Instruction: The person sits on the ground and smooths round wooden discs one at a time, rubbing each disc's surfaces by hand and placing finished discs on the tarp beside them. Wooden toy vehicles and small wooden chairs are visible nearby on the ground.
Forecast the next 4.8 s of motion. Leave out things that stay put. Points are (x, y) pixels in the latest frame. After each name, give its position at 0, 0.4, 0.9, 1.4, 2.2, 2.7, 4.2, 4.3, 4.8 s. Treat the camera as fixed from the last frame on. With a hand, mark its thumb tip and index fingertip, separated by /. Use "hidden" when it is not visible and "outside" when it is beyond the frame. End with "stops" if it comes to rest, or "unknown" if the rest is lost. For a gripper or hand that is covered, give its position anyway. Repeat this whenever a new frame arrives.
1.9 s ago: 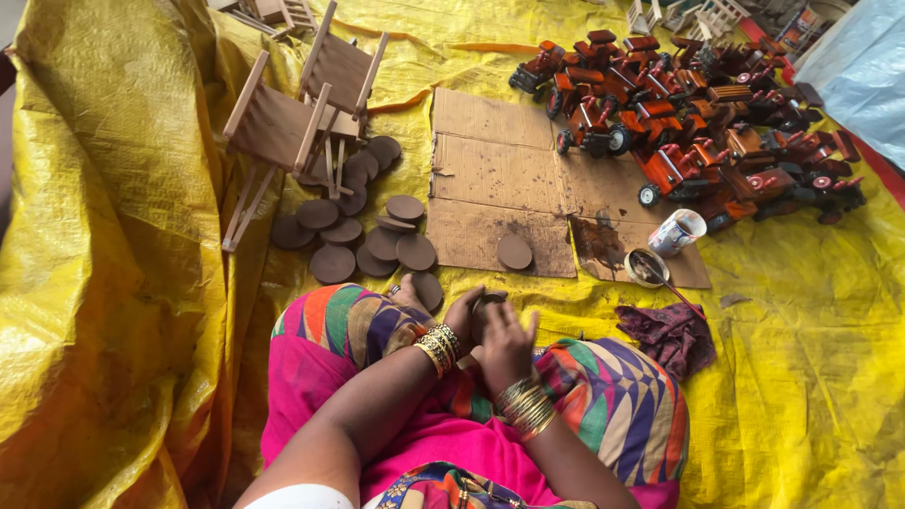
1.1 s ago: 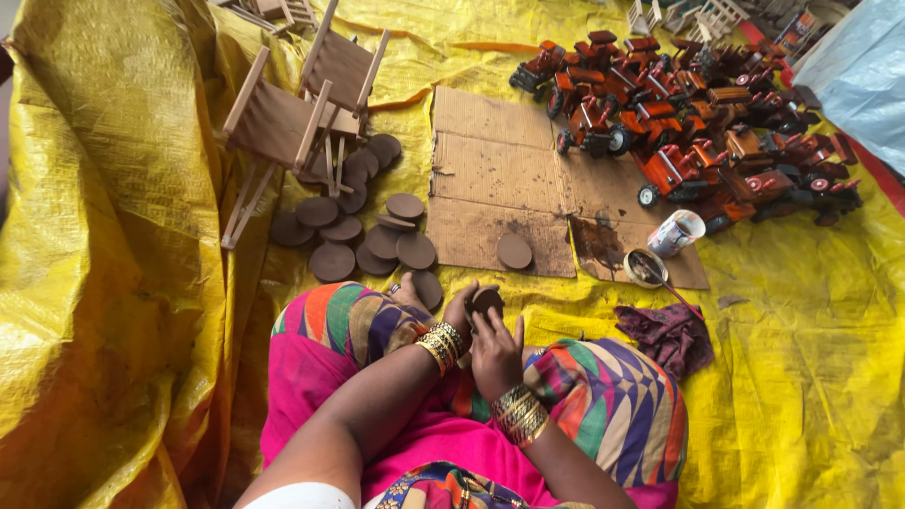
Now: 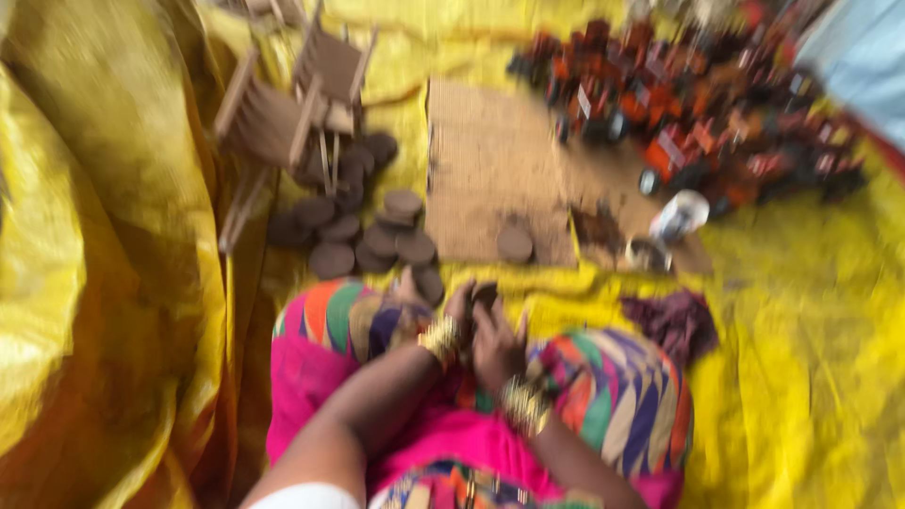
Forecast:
small gray sandpaper piece: hidden (527, 298) (534, 284) (501, 291) hidden hidden hidden (468, 289) hidden
left hand: (476, 271)/(504, 278) (449, 266)/(486, 268) (487, 283)/(507, 295) (480, 264)/(502, 265) (483, 270)/(503, 277) (483, 269)/(506, 276) (481, 267)/(507, 270) (477, 268)/(503, 269) (474, 263)/(501, 264)
right hand: (481, 329)/(483, 303) (529, 306)/(521, 310) (537, 297)/(527, 292) (505, 311)/(509, 300) (496, 309)/(498, 290) (493, 312)/(496, 289) (491, 315)/(494, 291) (484, 324)/(486, 295) (485, 322)/(487, 299)

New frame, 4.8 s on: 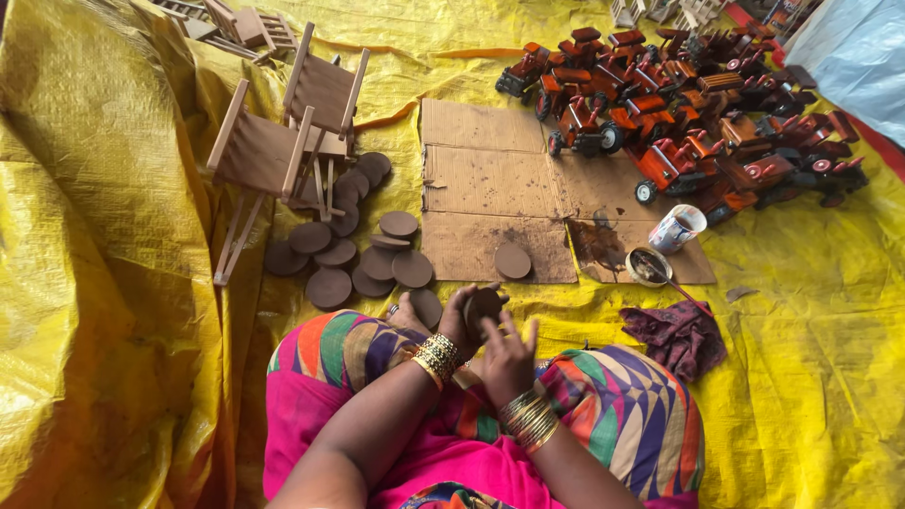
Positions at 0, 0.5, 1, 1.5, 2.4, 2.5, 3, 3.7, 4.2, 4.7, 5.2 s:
left hand: (472, 284)/(499, 283) (473, 283)/(499, 283) (475, 285)/(501, 285) (476, 285)/(504, 287) (479, 289)/(506, 294) (479, 289)/(505, 294) (473, 283)/(501, 286) (471, 281)/(498, 281) (475, 287)/(496, 289) (485, 296)/(531, 312) (509, 320)/(537, 334)
right hand: (487, 343)/(487, 320) (486, 341)/(489, 323) (478, 346)/(479, 324) (484, 339)/(486, 320) (493, 334)/(496, 313) (487, 341)/(488, 317) (480, 349)/(480, 324) (473, 355)/(474, 331) (505, 333)/(503, 317) (479, 335)/(490, 303) (515, 311)/(518, 310)

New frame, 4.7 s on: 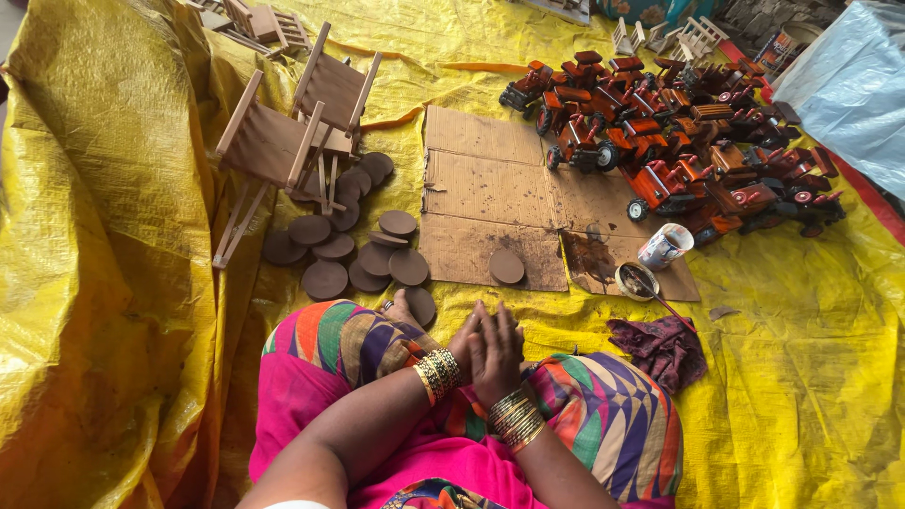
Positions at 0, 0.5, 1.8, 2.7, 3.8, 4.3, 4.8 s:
round brown wooden disc: hidden hidden (510, 363) (521, 366) (516, 360) (521, 347) (518, 348)
left hand: (479, 299)/(523, 318) (501, 323)/(527, 339) (514, 374)/(517, 364) (518, 375)/(536, 367) (516, 364)/(523, 352) (526, 360)/(535, 341) (518, 357)/(514, 354)
right hand: (472, 336)/(484, 305) (508, 315)/(510, 316) (523, 310)/(522, 317) (541, 312)/(537, 318) (543, 307)/(545, 313) (517, 319)/(510, 326) (548, 312)/(532, 335)

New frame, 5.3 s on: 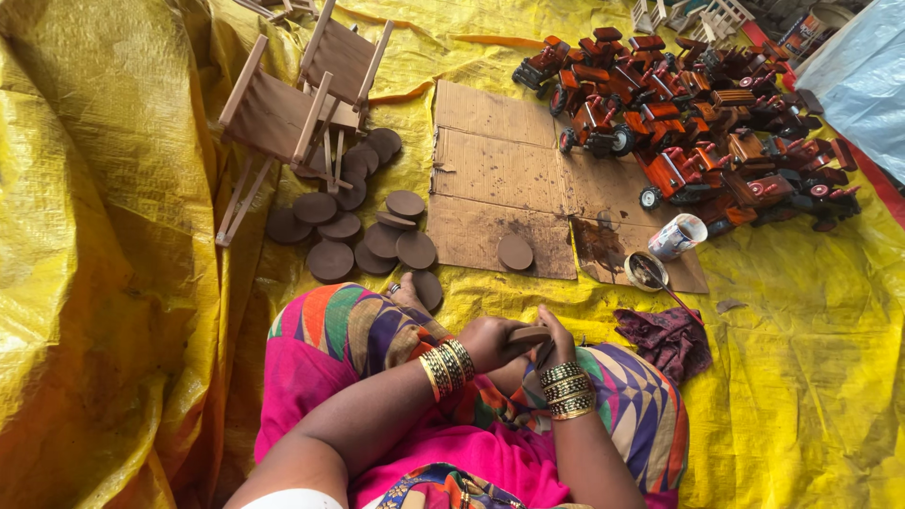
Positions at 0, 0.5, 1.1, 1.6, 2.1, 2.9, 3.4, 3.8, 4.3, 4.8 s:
round brown wooden disc: (527, 335) (529, 352) (525, 348) (532, 346) (540, 344) (518, 348) (524, 351) stops
left hand: (530, 349)/(535, 332) (524, 364)/(534, 347) (527, 361)/(533, 340) (516, 358)/(517, 346) (532, 357)/(547, 334) (526, 356)/(524, 345) (525, 357)/(524, 349) (536, 367)/(543, 359) stops
right hand: (546, 302)/(540, 316) (542, 305)/(536, 319) (541, 307)/(539, 324) (517, 312)/(525, 335) (510, 314)/(507, 330) (540, 304)/(542, 295) (542, 306)/(539, 297) (550, 310)/(545, 301) (541, 311)/(536, 300) (533, 315)/(525, 305)

